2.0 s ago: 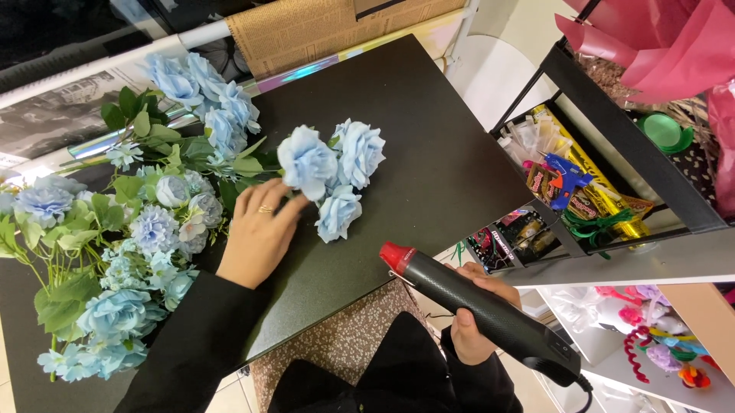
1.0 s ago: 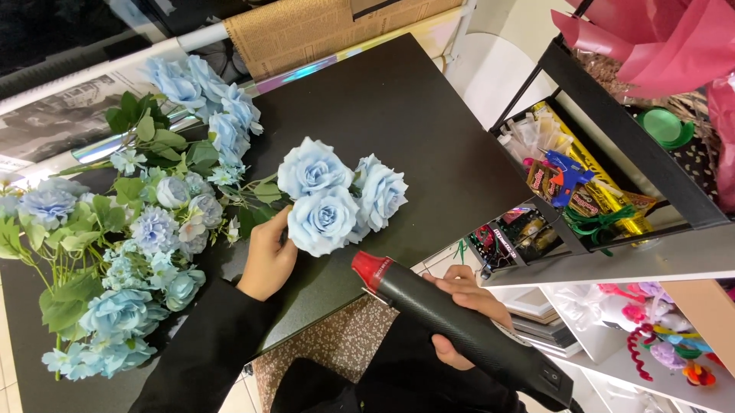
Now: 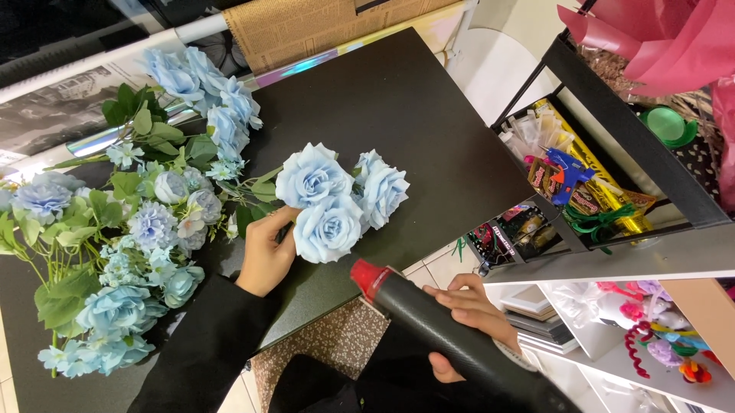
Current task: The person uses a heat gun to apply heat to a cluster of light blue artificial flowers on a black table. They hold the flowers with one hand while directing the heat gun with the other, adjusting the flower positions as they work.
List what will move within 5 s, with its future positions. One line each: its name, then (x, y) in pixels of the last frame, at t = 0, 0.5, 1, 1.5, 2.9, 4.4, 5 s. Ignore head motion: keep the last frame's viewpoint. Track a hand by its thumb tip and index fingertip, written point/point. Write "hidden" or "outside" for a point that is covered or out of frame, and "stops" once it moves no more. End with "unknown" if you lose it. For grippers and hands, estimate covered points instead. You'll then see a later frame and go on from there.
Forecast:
black heat gun with red nozzle: (459, 342) (487, 328) (479, 328) (467, 338) (454, 322) (446, 334) (423, 340)
left hand: (309, 223)/(314, 214) (304, 236)/(306, 240) (313, 265)/(315, 209) (295, 228)/(295, 198) (301, 232)/(306, 221) (290, 214)/(297, 212) (294, 213)/(288, 202)
right hand: (430, 358)/(455, 314) (465, 341)/(486, 305) (460, 345)/(477, 299) (447, 363)/(464, 314) (419, 338)/(452, 296) (417, 361)/(441, 313) (391, 361)/(420, 316)

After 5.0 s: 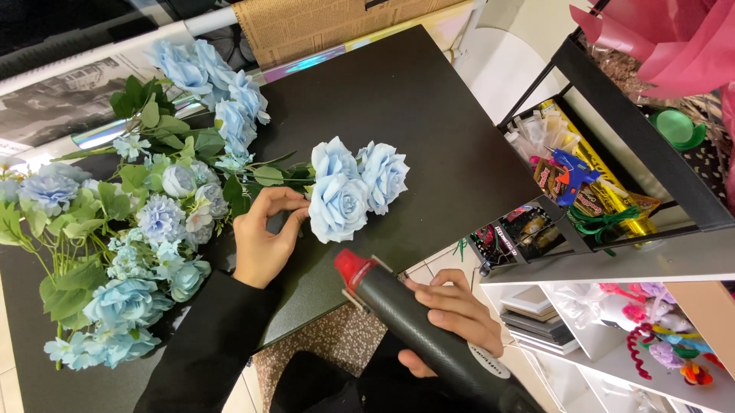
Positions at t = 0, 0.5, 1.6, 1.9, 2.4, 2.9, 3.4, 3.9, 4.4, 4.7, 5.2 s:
black heat gun with red nozzle: (434, 337) (449, 339) (464, 301) (461, 307) (459, 312) (466, 326) (498, 347) (491, 348) (488, 344) (493, 340) (453, 352)
cluster of light blue artificial roses: (347, 186) (345, 189) (335, 197) stops
left hand: (302, 209)/(297, 198) (309, 211)/(302, 203) (303, 232)/(292, 204) (301, 233)/(295, 207) (302, 231)/(297, 208) stops
right hand: (401, 358)/(431, 313) (420, 362)/(447, 316) (435, 314)/(459, 272) (436, 323)/(453, 278) (429, 327)/(450, 284) (428, 337)/(453, 295) (497, 379)/(511, 330) (484, 379)/(503, 334) (477, 371)/(495, 329) (484, 368)/(505, 324) (428, 387)/(450, 328)

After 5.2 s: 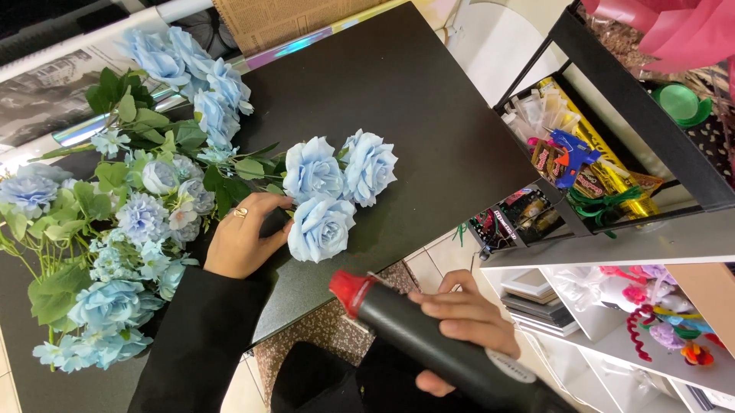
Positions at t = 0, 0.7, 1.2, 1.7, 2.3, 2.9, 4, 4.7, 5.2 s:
black heat gun with red nozzle: (446, 350) (445, 354) (494, 345) (467, 364) (445, 365) (459, 362) (458, 360) (507, 340) (500, 317)
cluster of light blue artificial roses: (327, 190) (327, 190) (320, 205) (321, 208) (320, 204) (316, 207) (311, 207) (311, 204) (306, 182)
left hand: (294, 222)/(286, 201) (295, 220)/(287, 204) (278, 245)/(284, 243) (296, 296)/(298, 278) (282, 255)/(281, 252) (278, 282)/(269, 275) (282, 284)/(279, 277) (274, 242)/(282, 233) (267, 219)/(266, 226)
right hand: (420, 386)/(442, 325) (412, 385)/(437, 331) (464, 359)/(483, 319) (438, 385)/(452, 336) (406, 387)/(426, 337) (423, 383)/(440, 335) (418, 376)/(437, 330) (478, 347)/(493, 308) (476, 325)/(489, 288)

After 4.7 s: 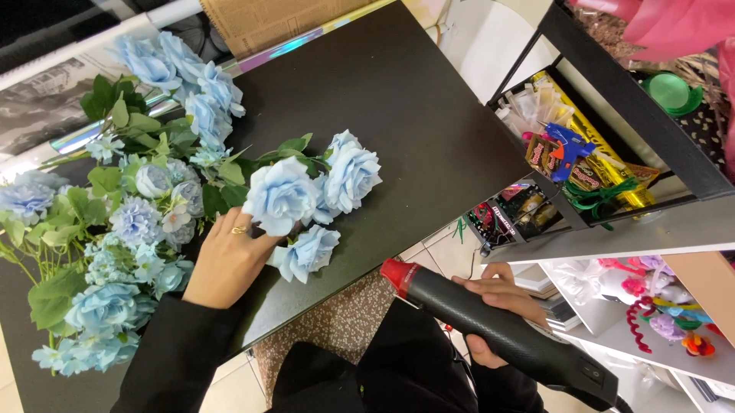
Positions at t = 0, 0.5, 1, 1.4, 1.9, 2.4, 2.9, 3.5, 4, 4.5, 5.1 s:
black heat gun with red nozzle: (498, 329) (490, 306) (475, 306) (463, 299) (470, 308) (475, 304) (464, 301) (459, 288) stops
cluster of light blue artificial roses: (304, 201) (298, 180) (288, 168) (285, 151) (300, 150) (305, 154) (308, 156) (306, 148) (304, 147) (306, 143) (307, 141)
left hand: (269, 240)/(276, 230) (260, 216)/(260, 224) (267, 221)/(247, 213) (267, 222)/(244, 178) (286, 222)/(274, 190) (300, 225)/(286, 193) (305, 218)/(299, 196) (280, 197)/(282, 171) (277, 196)/(278, 177) (287, 205)/(287, 170) (294, 207)/(289, 169)
right hand: (470, 337)/(484, 298) (467, 314)/(478, 277) (449, 319)/(466, 278) (436, 311)/(454, 271) (446, 329)/(470, 283) (450, 317)/(472, 277) (440, 316)/(458, 274) (432, 294)/(453, 262) (435, 300)/(461, 260) (443, 296)/(465, 255) (438, 298)/(460, 260)

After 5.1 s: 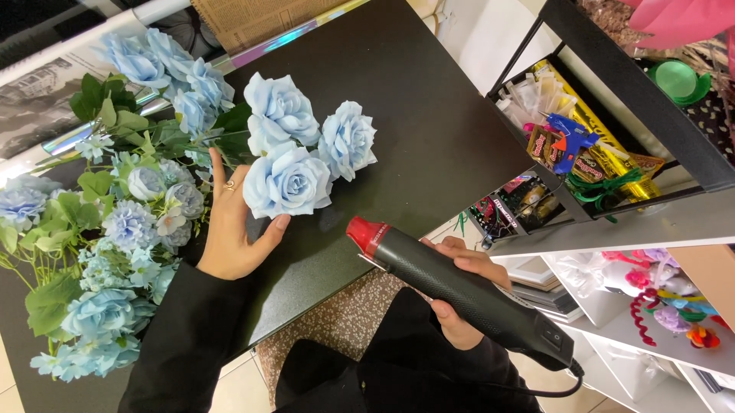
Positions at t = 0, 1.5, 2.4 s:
cluster of light blue artificial roses: (300, 142) (299, 150) (288, 157)
left hand: (287, 212)/(281, 172) (273, 217)/(278, 203) (279, 225)/(268, 199)
right hand: (436, 304)/(459, 263) (424, 322)/(450, 276) (447, 319)/(467, 269)

